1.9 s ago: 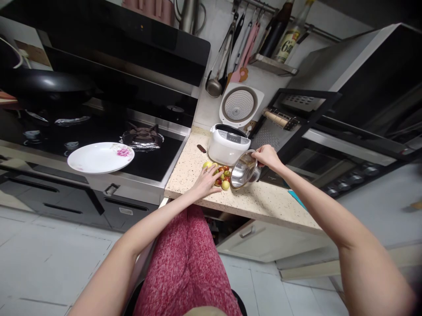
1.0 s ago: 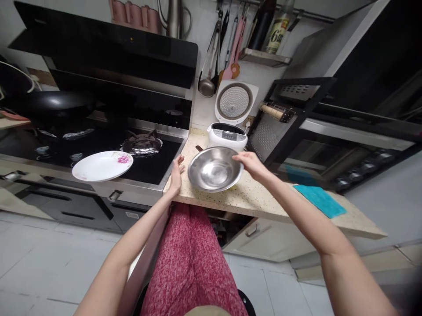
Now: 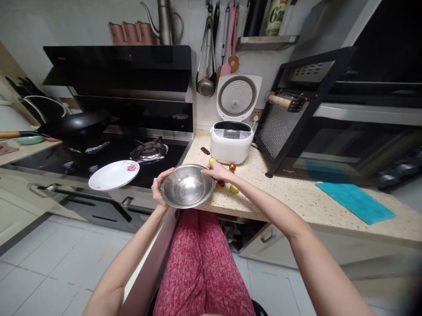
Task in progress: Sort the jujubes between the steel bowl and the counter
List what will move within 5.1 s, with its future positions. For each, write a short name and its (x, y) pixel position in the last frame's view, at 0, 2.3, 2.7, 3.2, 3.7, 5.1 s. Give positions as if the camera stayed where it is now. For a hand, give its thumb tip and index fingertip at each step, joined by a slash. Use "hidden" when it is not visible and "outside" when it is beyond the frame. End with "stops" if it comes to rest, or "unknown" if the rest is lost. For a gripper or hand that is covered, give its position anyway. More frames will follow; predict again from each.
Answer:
pale yellow jujube: hidden hidden (233, 188) (218, 186) (193, 193) (191, 184)
left hand: (154, 178)/(172, 174) (170, 199)/(164, 177) (170, 202)/(165, 180) (173, 196)/(173, 185) (173, 197)/(180, 191) (188, 206)/(194, 200)

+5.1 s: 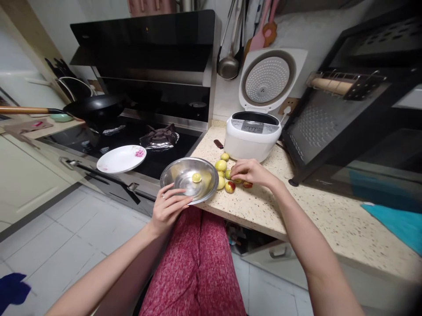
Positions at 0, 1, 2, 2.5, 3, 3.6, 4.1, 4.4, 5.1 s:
red and yellow jujube: (230, 187) (231, 190) (201, 185) (193, 190) stops
round red-brown jujube: hidden (234, 170) (234, 170) (234, 170) (234, 170) (235, 169) (236, 169) (231, 162) (205, 183)
left hand: (187, 205)/(194, 200) (187, 204)/(192, 200) (196, 209)/(199, 204) (196, 209)/(199, 204) (191, 209)/(198, 204) stops
right hand: (230, 179)/(228, 180) (231, 200)/(224, 191) (203, 192)/(197, 183) (200, 193)/(193, 191) (227, 166)/(225, 167) (235, 170)/(231, 169) (238, 172)/(229, 169) (231, 167)/(224, 161) (207, 188)/(201, 180)

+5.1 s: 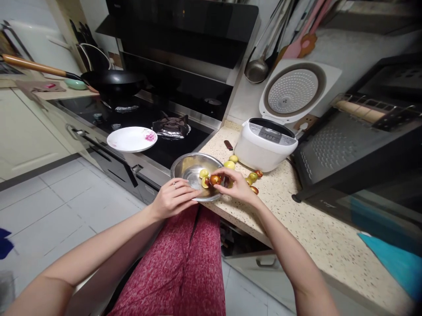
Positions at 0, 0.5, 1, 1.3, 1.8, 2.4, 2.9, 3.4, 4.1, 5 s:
round red-brown jujube: (216, 179) (209, 185) (203, 191) (201, 190) (206, 187) stops
yellow-green speckled jujube: (233, 159) (233, 159) (233, 159) (233, 159) (233, 158) (233, 157) (233, 158) (221, 155) (198, 176) (192, 173)
right hand: (215, 185)/(211, 176) (208, 190)/(203, 181) (201, 194)/(196, 191) (202, 188)/(194, 188) (221, 168)/(216, 167) (238, 161)/(227, 154) (232, 161)/(228, 161) (222, 158)/(214, 153) (197, 183)/(195, 175) (196, 169)/(192, 162)

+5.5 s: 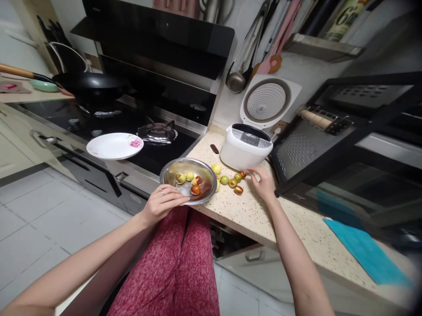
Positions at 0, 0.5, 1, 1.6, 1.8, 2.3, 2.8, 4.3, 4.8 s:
dark red mottled jujube: (243, 175) (244, 175) (242, 176) (247, 168) (218, 172) (185, 189) (188, 187) stops
oval orange-brown jujube: (238, 190) (238, 190) (238, 190) (238, 190) (238, 190) (238, 190) hidden (227, 183) (187, 193)
left hand: (180, 204)/(189, 199) (179, 202)/(189, 199) (180, 203)/(190, 198) (182, 204)/(189, 197) (179, 204)/(183, 194) (176, 202)/(180, 196) (177, 203)/(181, 196) (178, 203)/(188, 198) (179, 206)/(188, 199)
right hand: (249, 173)/(245, 172) (243, 179)/(241, 174) (241, 180)/(240, 175) (242, 173)/(242, 168) (218, 177)/(217, 170) (185, 192)/(178, 190) (207, 178)/(200, 178) (226, 190)/(222, 181) (187, 199)/(183, 196)

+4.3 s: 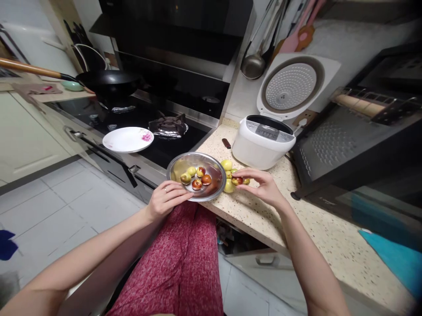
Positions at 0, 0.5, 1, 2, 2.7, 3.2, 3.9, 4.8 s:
oval orange-brown jujube: (237, 181) (190, 189) stops
golden green jujube: (244, 180) (244, 180) (244, 180) (244, 180) (244, 184) (224, 177) (201, 191) (202, 190)
right hand: (236, 188)/(231, 178) (193, 195)/(189, 192) (196, 189)/(195, 191) (246, 181)/(242, 179) (242, 189)/(238, 182) (222, 184)/(218, 173) (213, 191)/(205, 192) (247, 169)/(240, 169)

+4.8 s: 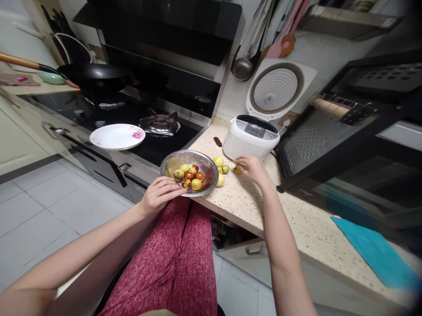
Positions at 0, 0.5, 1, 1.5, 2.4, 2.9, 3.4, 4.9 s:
olive-brown jujube: (238, 169) (238, 170) (212, 173) (204, 182) (198, 184) stops
right hand: (237, 165)/(230, 166) (238, 172)/(234, 167) (212, 179)/(209, 168) (210, 180)/(204, 181) (205, 184)/(195, 180) (205, 183)/(194, 180) (206, 181)/(195, 176) (226, 175)/(225, 171)

